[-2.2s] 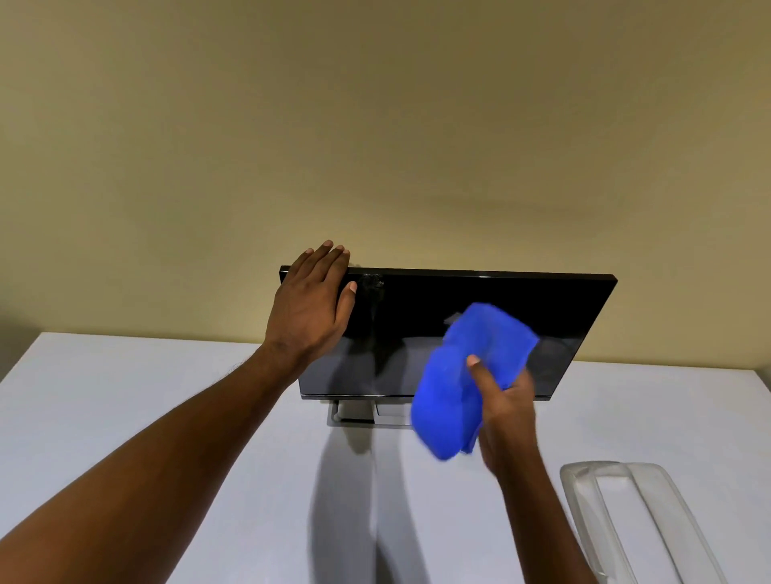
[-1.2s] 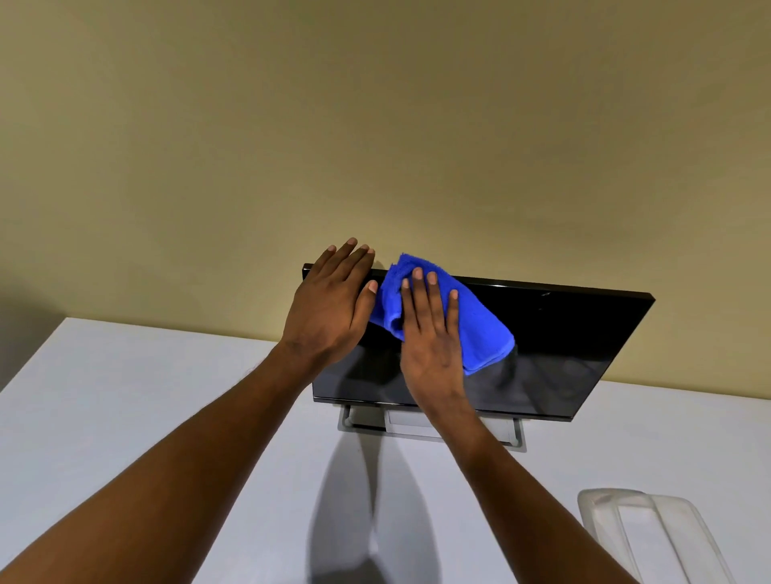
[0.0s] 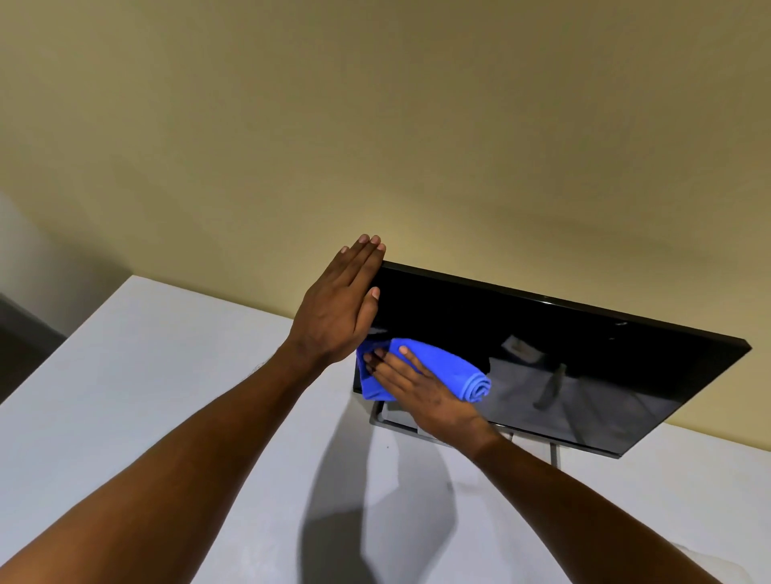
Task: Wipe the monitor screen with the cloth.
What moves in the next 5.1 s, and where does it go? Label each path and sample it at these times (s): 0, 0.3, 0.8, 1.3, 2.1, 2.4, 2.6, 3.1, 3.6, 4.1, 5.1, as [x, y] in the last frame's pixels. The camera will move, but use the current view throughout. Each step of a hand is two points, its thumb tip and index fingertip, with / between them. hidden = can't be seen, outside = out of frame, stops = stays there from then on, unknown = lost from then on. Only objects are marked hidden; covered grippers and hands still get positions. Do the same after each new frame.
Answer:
blue microfiber cloth: [424, 370] [448, 365] [471, 332] [395, 403] [498, 437] [450, 430] [411, 419] [450, 411] [526, 446] [424, 424] [398, 414]
left hand: [369, 285]/[375, 245] [370, 284]/[377, 247] [369, 284]/[376, 247] [368, 288]/[375, 249] [369, 287]/[374, 248] [367, 287]/[373, 247] [367, 288]/[374, 248] [370, 287]/[375, 248] [382, 281]/[386, 238] [388, 285]/[393, 253] [385, 288]/[392, 253]
right hand: [413, 387]/[376, 365] [437, 380]/[392, 355] [450, 348]/[416, 307] [379, 412]/[348, 390] [482, 451]/[449, 423] [426, 448]/[400, 416] [392, 434]/[371, 398] [441, 427]/[411, 402] [533, 487]/[521, 445] [425, 453]/[424, 423] [395, 427]/[399, 405]

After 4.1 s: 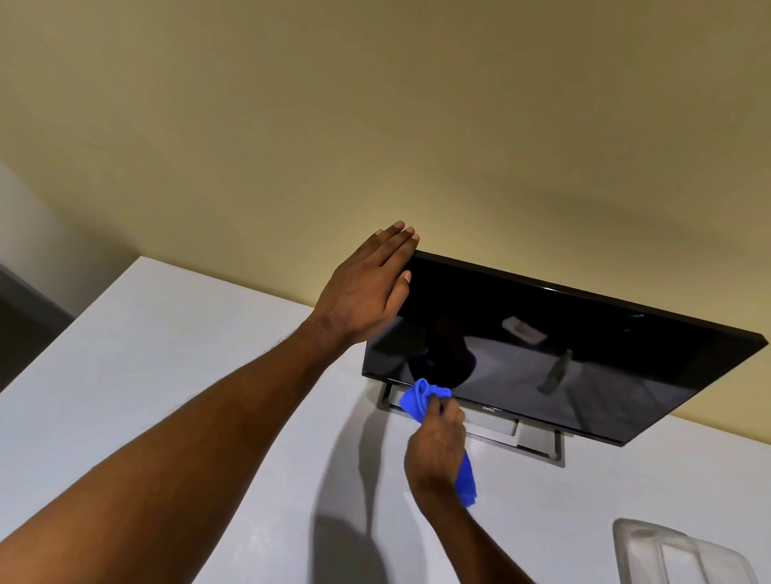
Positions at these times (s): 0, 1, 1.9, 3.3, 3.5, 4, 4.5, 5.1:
blue microfiber cloth: [431, 409] [406, 399] [560, 357] [535, 346] [630, 342] [657, 375] [490, 334] [662, 377]
left hand: [402, 268]/[408, 236] [400, 271]/[407, 236] [397, 269]/[406, 236] [392, 268]/[408, 232] [395, 269]/[408, 233] [394, 270]/[407, 233] [402, 268]/[406, 232] [461, 263]/[455, 227]
right hand: [432, 437]/[432, 408] [402, 411]/[407, 390] [565, 403]/[594, 356] [530, 360]/[495, 321] [606, 355]/[601, 306] [604, 369]/[680, 353] [465, 350]/[470, 298] [630, 393]/[702, 361]

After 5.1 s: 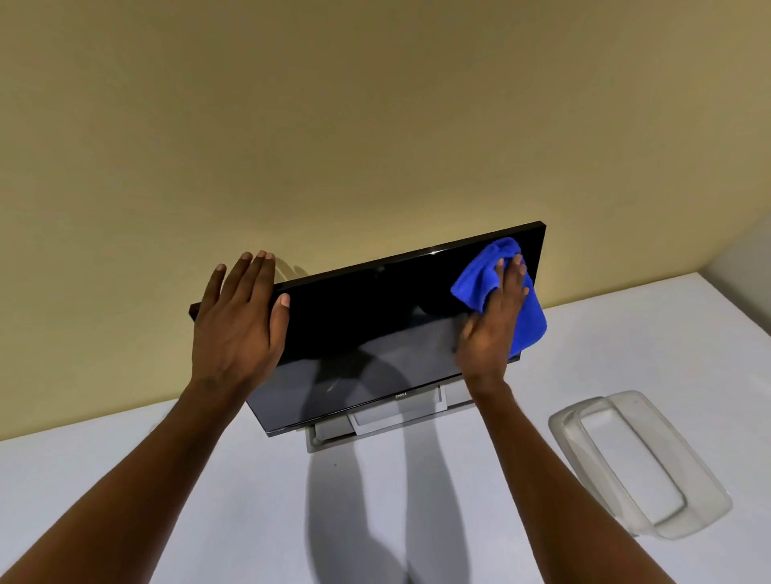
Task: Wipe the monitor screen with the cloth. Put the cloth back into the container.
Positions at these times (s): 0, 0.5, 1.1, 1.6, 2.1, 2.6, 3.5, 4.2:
blue microfiber cloth: [501, 294] [389, 341] [497, 307] [420, 372] [393, 362] [497, 353] [657, 420] [635, 455]
left hand: [276, 290]/[260, 257] [277, 290]/[266, 262] [275, 290]/[267, 264] [277, 293]/[268, 267] [278, 297]/[268, 272] [279, 299]/[264, 272] [339, 325]/[313, 281] [487, 467]/[464, 430]
right hand: [490, 319]/[517, 267] [366, 365]/[363, 315] [489, 315]/[500, 274] [389, 376]/[424, 364] [418, 361]/[411, 360] [521, 330]/[512, 326] [663, 435]/[638, 383] [649, 460]/[613, 436]

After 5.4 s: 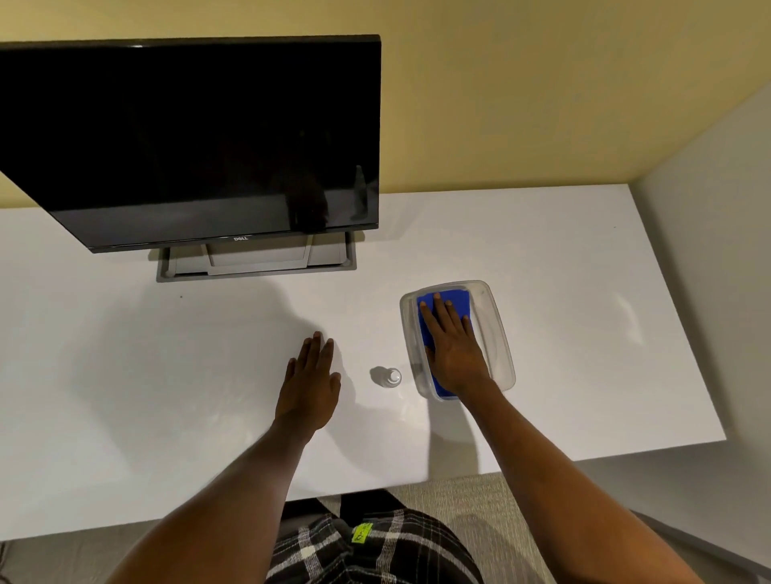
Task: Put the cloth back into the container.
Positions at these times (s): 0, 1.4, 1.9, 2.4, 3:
small clear spray bottle: [393, 377] [392, 376] [469, 354] [489, 375] [492, 375]
left hand: [333, 372]/[326, 338] [347, 385]/[325, 342] [347, 385]/[325, 342] [347, 385]/[326, 343] [342, 379]/[326, 342]
right hand: [430, 340]/[429, 302] [384, 381]/[390, 358] [463, 359]/[474, 339] [485, 381]/[489, 368] [486, 385]/[499, 366]

